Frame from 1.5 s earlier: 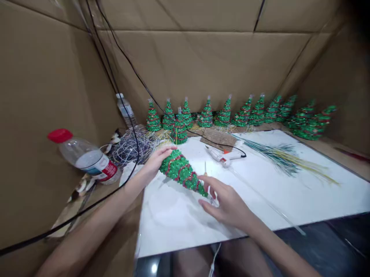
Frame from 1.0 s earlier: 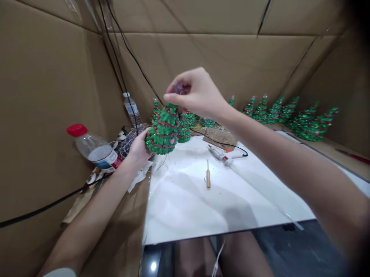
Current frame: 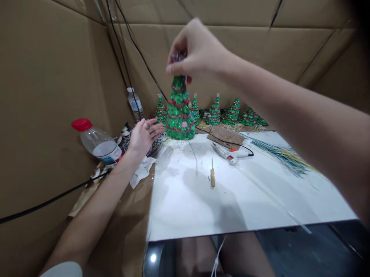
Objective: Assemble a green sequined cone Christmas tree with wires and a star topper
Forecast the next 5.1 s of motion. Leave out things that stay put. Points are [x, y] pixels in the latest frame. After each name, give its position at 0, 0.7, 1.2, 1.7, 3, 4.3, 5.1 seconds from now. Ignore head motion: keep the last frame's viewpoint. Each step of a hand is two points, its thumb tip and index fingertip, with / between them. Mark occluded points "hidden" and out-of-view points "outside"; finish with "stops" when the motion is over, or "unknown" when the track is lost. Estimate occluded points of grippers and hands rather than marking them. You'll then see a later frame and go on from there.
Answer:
green sequined cone tree with star topper: [180, 111] [181, 115] [181, 112] [168, 125] [187, 164] [186, 165] [191, 165]
left hand: [144, 119]/[156, 121] [152, 125]/[159, 124] [160, 133]/[164, 125] [170, 148]/[167, 130] [170, 161]/[179, 143] [171, 163]/[182, 147] [185, 160]/[184, 149]
right hand: [170, 75]/[168, 73] [177, 70]/[180, 74] [179, 56]/[183, 58] [172, 72]/[176, 80] [200, 193]/[196, 188] [194, 195]/[197, 191] [267, 158]/[270, 155]

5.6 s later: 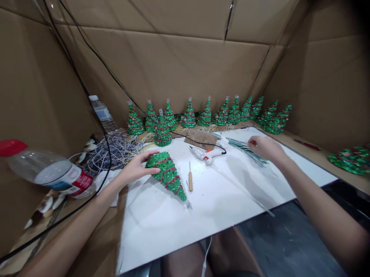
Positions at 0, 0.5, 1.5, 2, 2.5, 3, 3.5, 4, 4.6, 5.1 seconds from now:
thin yellow wire: hidden hidden [181, 209] [167, 175] [184, 141] [178, 164] [174, 184] [181, 187] [171, 173] [171, 173]
right hand: [245, 142]/[247, 142] [202, 140]/[193, 147] [167, 195]/[176, 191] [168, 179]/[173, 183] [167, 146]/[171, 159] [166, 160]/[170, 166] [164, 176]/[165, 176] [167, 174]/[162, 174] [174, 177]/[169, 177] [177, 178]/[176, 178]

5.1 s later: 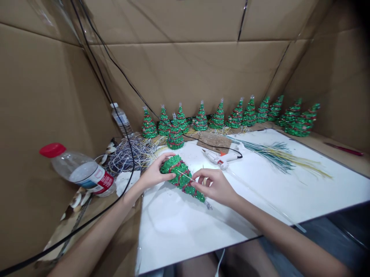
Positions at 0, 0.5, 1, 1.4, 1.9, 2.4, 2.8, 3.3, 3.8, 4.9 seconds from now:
white hot glue gun with long glue stick: [220, 159] [220, 159] [220, 159] [220, 159] [220, 159] [220, 159] [220, 159] [220, 159] [220, 157] [211, 156]
right hand: [192, 182]/[192, 182] [183, 174]/[182, 177] [183, 174]/[181, 175] [179, 172]/[179, 176] [182, 173]/[180, 174] [182, 172]/[180, 175] [203, 156]/[198, 154] [234, 159]/[222, 153] [228, 157]/[222, 151] [210, 168]/[219, 168]

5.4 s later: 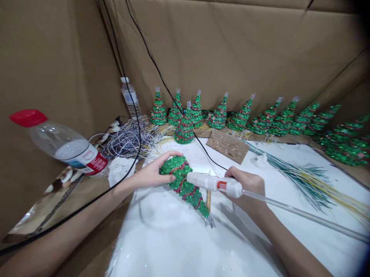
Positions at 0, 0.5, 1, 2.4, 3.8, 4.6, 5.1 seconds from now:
white hot glue gun with long glue stick: [221, 185] [221, 186] [222, 186] [221, 183] [222, 184] [219, 183] [231, 164]
right hand: [221, 181]/[228, 183] [224, 181]/[227, 182] [223, 181]/[228, 182] [223, 179]/[228, 184] [224, 179]/[229, 184] [219, 182]/[228, 184] [243, 166]/[245, 163]

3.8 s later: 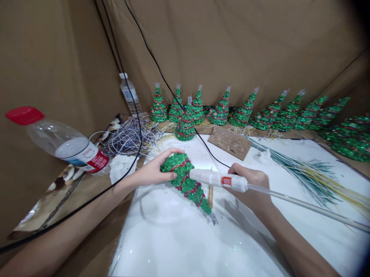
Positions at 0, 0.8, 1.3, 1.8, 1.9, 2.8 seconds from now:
white hot glue gun with long glue stick: [224, 181] [220, 179] [233, 160] [228, 163] stops
left hand: [177, 175]/[184, 154] [175, 174]/[182, 153] [177, 175]/[181, 154] [174, 177]/[177, 158] [173, 179]/[175, 159] [169, 179]/[173, 160]
right hand: [227, 176]/[232, 180] [221, 179]/[231, 180] [246, 162]/[248, 159] [238, 164]/[241, 159] [238, 164]/[241, 159] [259, 156]/[263, 153]

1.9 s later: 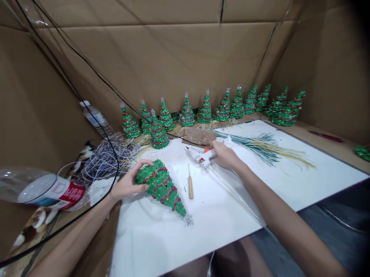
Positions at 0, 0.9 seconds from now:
right hand: [208, 154]/[209, 149] [223, 143]/[225, 139]

